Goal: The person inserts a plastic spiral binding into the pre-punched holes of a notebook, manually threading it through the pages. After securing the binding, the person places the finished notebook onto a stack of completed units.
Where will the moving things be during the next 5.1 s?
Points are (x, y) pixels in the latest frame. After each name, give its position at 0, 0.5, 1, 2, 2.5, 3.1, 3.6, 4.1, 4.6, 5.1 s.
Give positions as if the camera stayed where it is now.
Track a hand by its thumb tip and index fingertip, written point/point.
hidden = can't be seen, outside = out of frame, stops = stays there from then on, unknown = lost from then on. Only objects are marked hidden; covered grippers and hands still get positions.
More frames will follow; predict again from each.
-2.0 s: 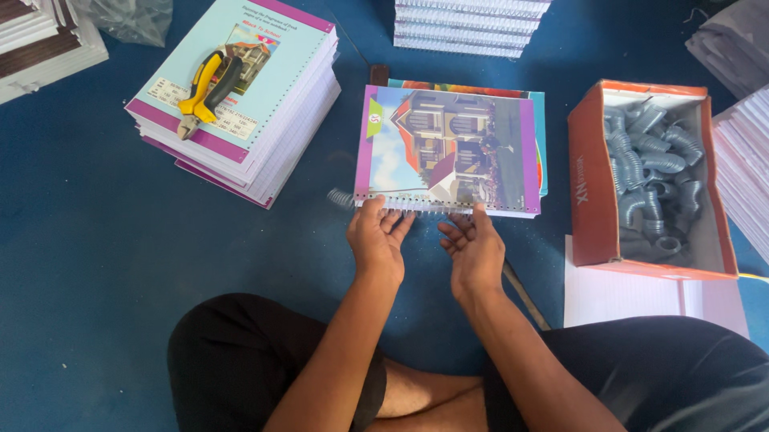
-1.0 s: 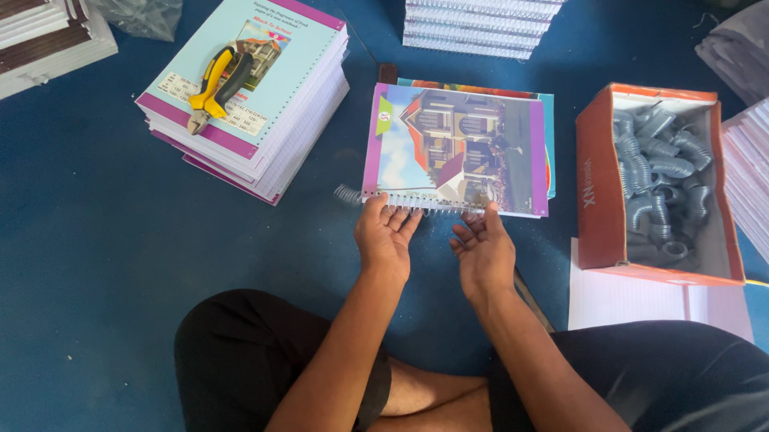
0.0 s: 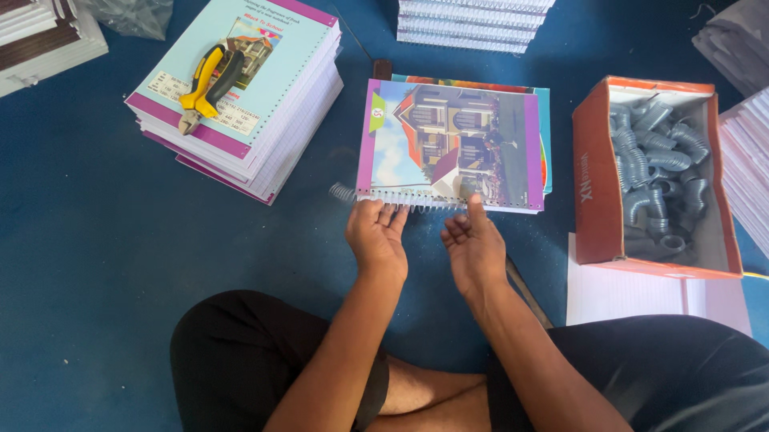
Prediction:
left hand: (373, 198)/(378, 187) (371, 183)/(382, 183) (378, 176)/(388, 190) (376, 192)/(382, 189) (379, 183)/(384, 186) (385, 183)/(390, 187) (383, 187)/(389, 185) (390, 175)/(387, 169) (382, 172)/(392, 189) (389, 180)/(395, 197)
right hand: (477, 193)/(465, 207) (464, 193)/(457, 201) (456, 195)/(448, 200) (498, 204)/(475, 200) (495, 200)/(472, 200) (499, 197)/(472, 200) (500, 177)/(473, 193) (500, 187)/(482, 181) (492, 189)/(472, 191) (477, 198)/(474, 187)

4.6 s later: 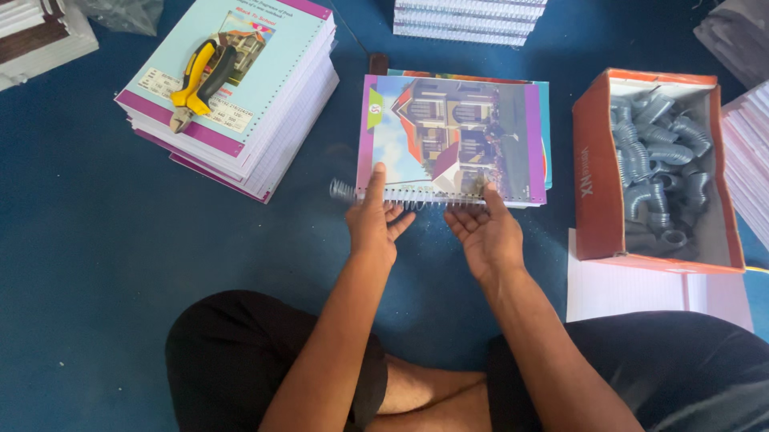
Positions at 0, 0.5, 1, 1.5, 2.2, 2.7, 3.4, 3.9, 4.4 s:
left hand: (381, 170)/(392, 187) (388, 179)/(394, 196) (392, 179)/(399, 194) (389, 185)/(396, 195) (387, 181)/(392, 193) (384, 187)/(391, 187) (384, 178)/(394, 188) (396, 185)/(404, 194) (387, 188)/(394, 187)
right hand: (493, 188)/(472, 189) (478, 198)/(475, 186) (467, 195)/(464, 191) (463, 195)/(461, 196) (476, 188)/(461, 198) (505, 193)/(478, 205) (487, 196)/(477, 193) (471, 193)/(466, 198) (468, 189)/(459, 201)

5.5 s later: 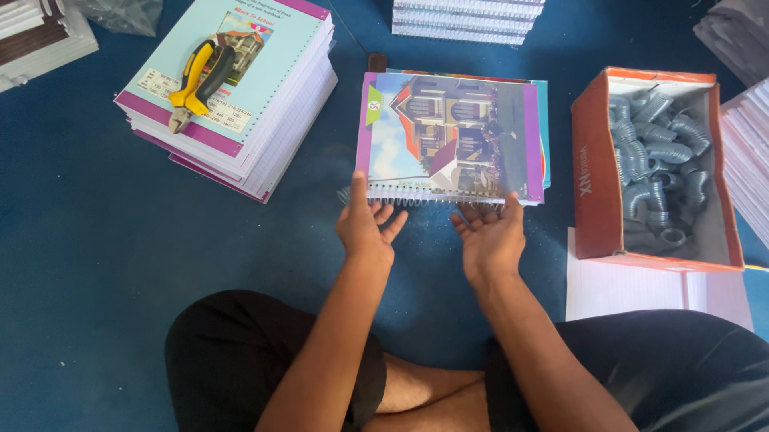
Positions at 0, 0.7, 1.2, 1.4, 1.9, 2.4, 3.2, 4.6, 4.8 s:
left hand: (359, 175)/(375, 189) (377, 181)/(381, 183) (384, 180)/(387, 193) (370, 182)/(377, 184) (369, 181)/(379, 182) (369, 189)/(373, 184) (391, 190)/(391, 184) (381, 177)/(385, 192) (367, 173)/(380, 183)
right hand: (515, 198)/(489, 186) (514, 182)/(483, 188) (499, 186)/(481, 182) (484, 188)/(476, 193) (473, 188)/(468, 195) (479, 198)/(472, 187) (469, 195)/(470, 189) (477, 188)/(468, 189) (471, 192)/(467, 189)

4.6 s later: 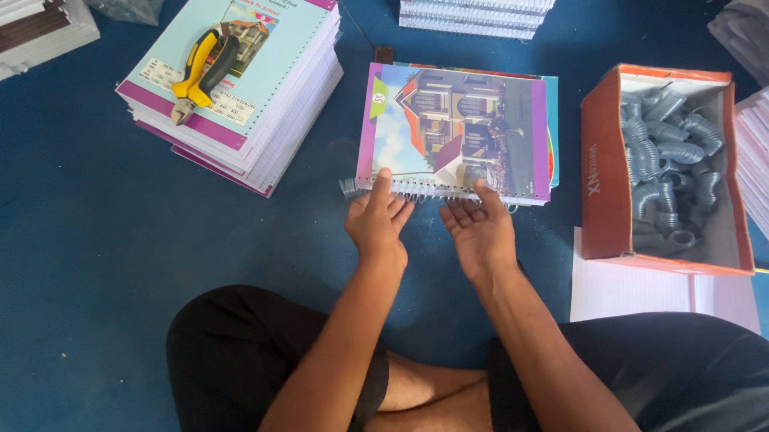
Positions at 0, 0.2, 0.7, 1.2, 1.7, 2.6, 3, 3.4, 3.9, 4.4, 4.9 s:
left hand: (383, 173)/(387, 187) (369, 169)/(382, 178) (360, 167)/(378, 179) (375, 181)/(387, 178) (387, 179)/(389, 187) (406, 178)/(406, 177) (398, 177)/(408, 185) (388, 173)/(389, 191) (376, 175)/(382, 190) (379, 187)/(382, 185) (383, 173)/(381, 190)
right hand: (481, 185)/(471, 186) (475, 189)/(471, 186) (517, 192)/(492, 182) (517, 188)/(494, 187) (522, 184)/(495, 185) (494, 176)/(477, 188) (484, 185)/(475, 193) (482, 188)/(472, 187) (530, 190)/(502, 181) (532, 185)/(500, 189) (527, 184)/(499, 181)

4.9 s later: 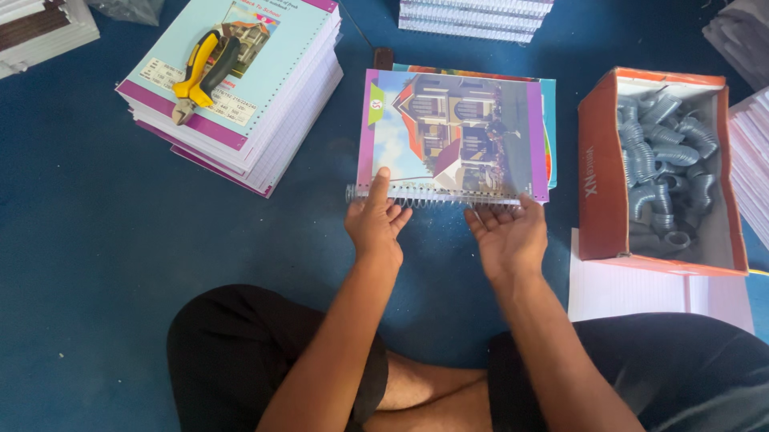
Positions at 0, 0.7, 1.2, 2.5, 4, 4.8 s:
left hand: (384, 174)/(382, 191) (379, 178)/(394, 182) (389, 179)/(395, 183) (368, 175)/(382, 194) (399, 185)/(399, 184) (391, 188)/(392, 184)
right hand: (526, 186)/(498, 183) (497, 183)/(482, 194) (490, 187)/(478, 197) (536, 195)/(506, 186) (514, 184)/(496, 196) (496, 196)/(490, 185)

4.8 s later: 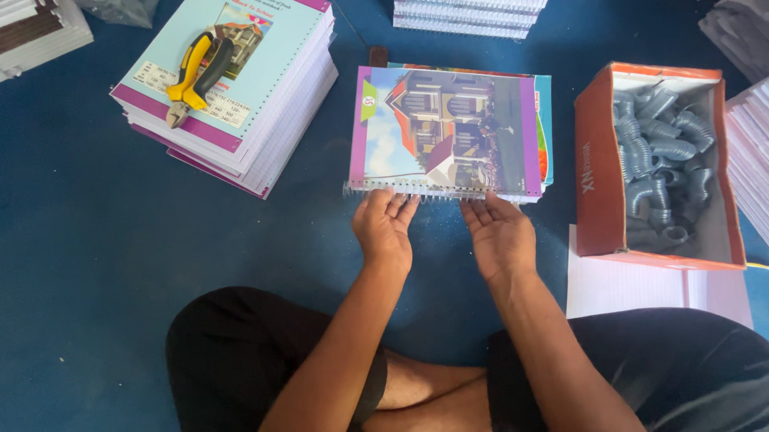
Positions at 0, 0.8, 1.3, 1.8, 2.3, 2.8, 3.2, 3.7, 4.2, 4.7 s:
left hand: (387, 186)/(388, 182) (384, 173)/(389, 190) (371, 174)/(382, 180) (372, 172)/(380, 179) (373, 175)/(377, 183) (379, 176)/(387, 181) (401, 190)/(401, 180) (382, 181)/(387, 178) (381, 178)/(386, 178) (383, 175)/(385, 188)
right hand: (493, 193)/(486, 181) (491, 188)/(484, 186) (496, 185)/(484, 187) (530, 193)/(507, 189) (535, 186)/(504, 190) (516, 186)/(492, 189) (501, 180)/(483, 188) (495, 187)/(481, 199) (503, 188)/(492, 190) (519, 186)/(504, 191)

